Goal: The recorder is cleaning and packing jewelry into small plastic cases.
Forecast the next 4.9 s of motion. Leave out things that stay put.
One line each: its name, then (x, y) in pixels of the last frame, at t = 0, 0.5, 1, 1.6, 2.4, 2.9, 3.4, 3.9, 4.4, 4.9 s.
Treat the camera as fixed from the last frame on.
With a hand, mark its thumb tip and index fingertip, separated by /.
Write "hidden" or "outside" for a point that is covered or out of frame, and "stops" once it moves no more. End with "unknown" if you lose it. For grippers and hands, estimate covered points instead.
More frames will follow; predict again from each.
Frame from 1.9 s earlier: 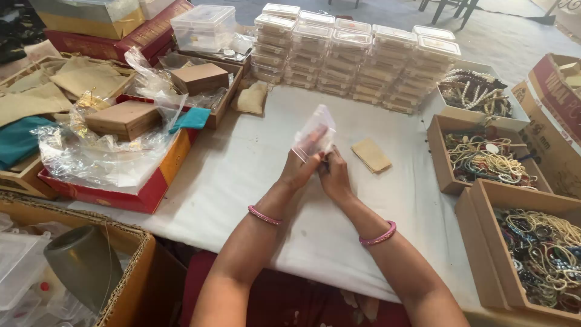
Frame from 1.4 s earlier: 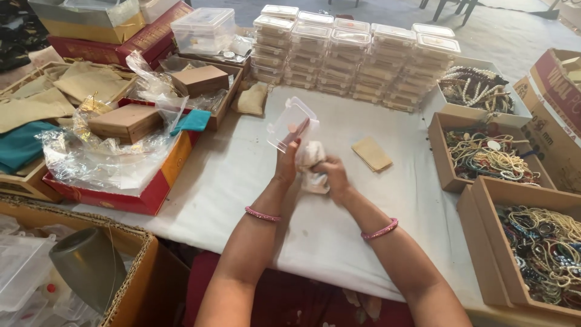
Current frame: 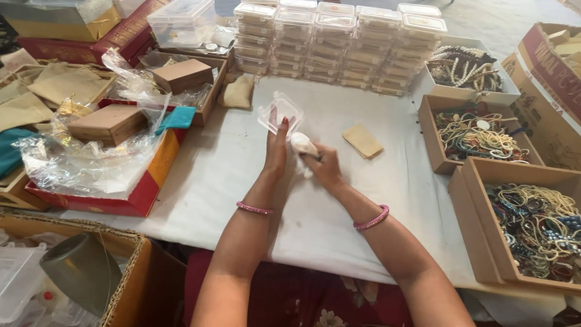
clear plastic case with red sticker: (281, 115) (297, 115) (303, 127) (295, 127) (303, 133) (290, 124) (323, 124) (300, 129) (303, 128) (277, 113)
white wiping cloth: (303, 150) (312, 127) (322, 113) (313, 123) (383, 120) (309, 126) (307, 120) (311, 115) (322, 108) (299, 122)
left hand: (284, 119)/(276, 106) (280, 119)/(296, 105) (284, 122)/(311, 113) (272, 118)/(298, 114) (301, 131)/(293, 121) (298, 128)/(279, 112) (292, 124)/(312, 128) (290, 121)/(307, 117) (310, 137)/(307, 117) (282, 119)/(292, 118)
right hand: (301, 154)/(299, 148) (289, 168)/(289, 136) (296, 158)/(309, 121) (317, 143)/(311, 129) (378, 122)/(391, 116) (307, 143)/(314, 126) (304, 146)/(307, 123) (296, 157)/(300, 126) (312, 138)/(313, 116) (298, 150)/(296, 132)

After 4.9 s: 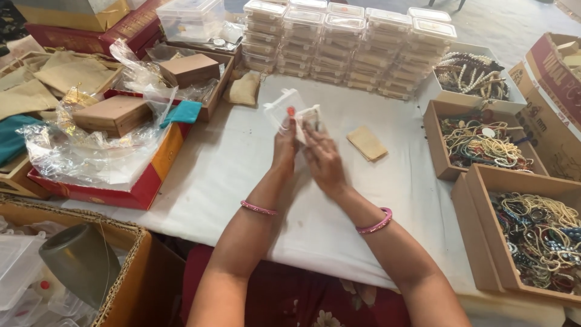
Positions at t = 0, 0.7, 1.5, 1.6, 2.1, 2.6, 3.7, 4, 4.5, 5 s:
clear plastic case with red sticker: (286, 112) (306, 113) (302, 116) (306, 113) (288, 115) (276, 111) (315, 137) (314, 141) (315, 140) (307, 126)
white wiping cloth: (309, 121) (326, 120) (328, 145) (342, 125) (299, 140) (372, 117) (383, 128) stops
left hand: (291, 117)/(300, 117) (308, 129)/(309, 111) (305, 126)/(311, 116) (305, 126)/(296, 116) (285, 119)/(296, 110) (278, 121)/(277, 111) (306, 130)/(306, 123) (305, 132)/(301, 124) (309, 134)/(299, 127) (286, 116)/(283, 121)
right hand: (306, 149)/(304, 131) (324, 137)/(332, 121) (326, 130)/(328, 122) (328, 128)/(339, 124) (302, 161)/(294, 146) (379, 126)/(378, 119) (322, 137)/(334, 116) (346, 125)/(345, 123) (332, 130)/(332, 130) (397, 120)/(398, 120)

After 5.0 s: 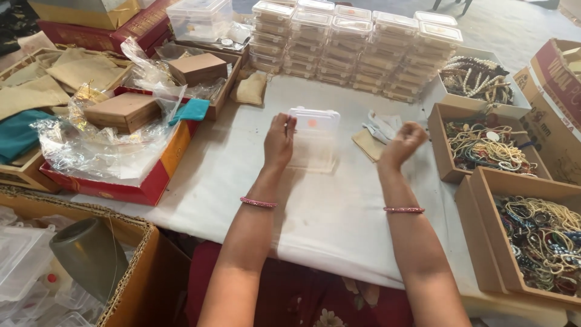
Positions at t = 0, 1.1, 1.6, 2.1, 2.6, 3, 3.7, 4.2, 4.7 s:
clear plastic case with red sticker: (314, 127) (320, 119) (284, 105) (311, 139) (315, 151) (318, 143) (317, 148) (321, 153) (313, 152)
flat beige pad: (369, 144) (369, 144) (369, 144) (369, 144) (352, 135) (315, 150) (316, 159) stops
left hand: (294, 117)/(290, 122) (311, 130)/(300, 132) (267, 118)/(258, 119) (296, 127)/(275, 111) (298, 122)/(300, 118) (304, 139)/(299, 133) (313, 147)/(310, 143) (316, 152)/(310, 150) (306, 143)/(290, 127)
right hand: (404, 124)/(405, 124) (317, 146)/(319, 147) (346, 138)/(346, 138) (376, 133)/(381, 136) (352, 140)/(354, 135) (314, 161)/(315, 158) (484, 141)/(486, 133) (399, 141)/(396, 136) (321, 154)/(332, 138)

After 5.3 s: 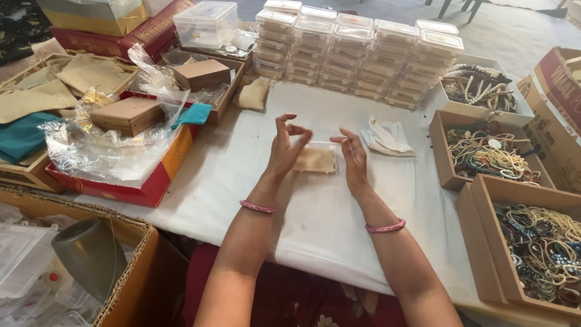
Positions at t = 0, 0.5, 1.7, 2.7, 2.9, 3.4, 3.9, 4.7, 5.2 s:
clear plastic case with red sticker: (315, 156) (315, 162) (317, 150) (410, 111) stops
white wiping cloth: (388, 138) (388, 138) (388, 138) (388, 138) (388, 138) (392, 140) (376, 152) (388, 153) (403, 163)
flat beige pad: (315, 161) (315, 166) hidden (408, 111) stops
left hand: (311, 133)/(294, 116) (318, 156)/(313, 139) (317, 140)/(307, 120) (341, 179)/(335, 158) (341, 178)/(336, 156) (341, 179)/(333, 164) (324, 175)/(317, 172) (268, 133)/(261, 122) (332, 144)/(327, 140)
right hand: (341, 142)/(343, 127) (320, 157)/(325, 159) (324, 158)/(314, 147) (407, 119)/(412, 119) (407, 118)/(409, 120) (382, 146)/(394, 137) (378, 143)/(378, 139) (377, 154)/(382, 149) (400, 155)/(401, 157)

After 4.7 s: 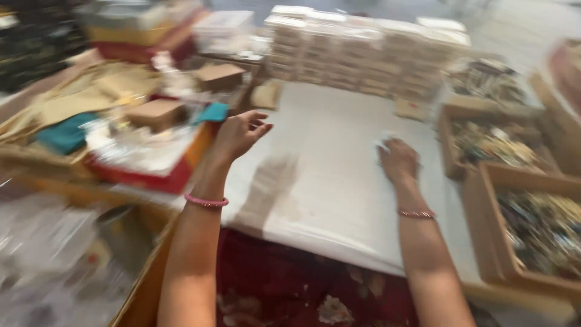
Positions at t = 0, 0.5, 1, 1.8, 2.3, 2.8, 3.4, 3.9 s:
white wiping cloth: (389, 145) (404, 155) (408, 157) (408, 157) (408, 157) (415, 151) (398, 149) (350, 140)
cream bead necklace: hidden hidden hidden (491, 127) (359, 148) (349, 147) (339, 140) (316, 142)
left hand: (271, 127)/(265, 117) (334, 137)/(330, 134) (335, 147)/(331, 144) (335, 149)/(332, 146) (317, 126)/(315, 122) (330, 153)/(325, 144) (320, 128)/(320, 124) (303, 137)/(303, 131)
right hand: (380, 147)/(385, 143) (402, 148)/(404, 150) (501, 140)/(497, 145) (494, 97)/(500, 104) (352, 97)/(366, 86) (389, 150)/(389, 145) (402, 132)/(420, 125) (331, 155)/(329, 141)

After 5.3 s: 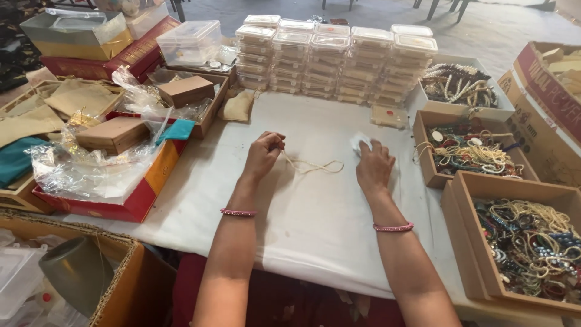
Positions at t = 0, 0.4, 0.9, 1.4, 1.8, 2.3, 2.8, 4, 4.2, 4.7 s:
white wiping cloth: (363, 144) (321, 157) (353, 146) (332, 155) (301, 149) (332, 149) (306, 157) (353, 152) (307, 156) (351, 147)
cream bead necklace: (309, 166) (292, 164) (313, 172) (301, 172) (295, 170) (298, 163) (292, 167) (312, 166) (297, 170) (314, 167)
left hand: (279, 146)/(282, 146) (272, 155)/(272, 141) (290, 173)/(290, 171) (286, 177)/(277, 157) (287, 170)/(273, 153) (280, 163)/(278, 154) (289, 165)/(288, 162) (288, 167)/(285, 163) (293, 165)/(287, 160) (290, 167)/(287, 165)
right hand: (366, 157)/(361, 143) (329, 169)/(322, 158) (360, 150)/(358, 147) (329, 166)/(327, 154) (317, 168)/(309, 152) (333, 161)/(339, 153) (309, 171)/(297, 160) (362, 162)/(353, 153) (322, 160)/(310, 150) (356, 161)/(348, 154)

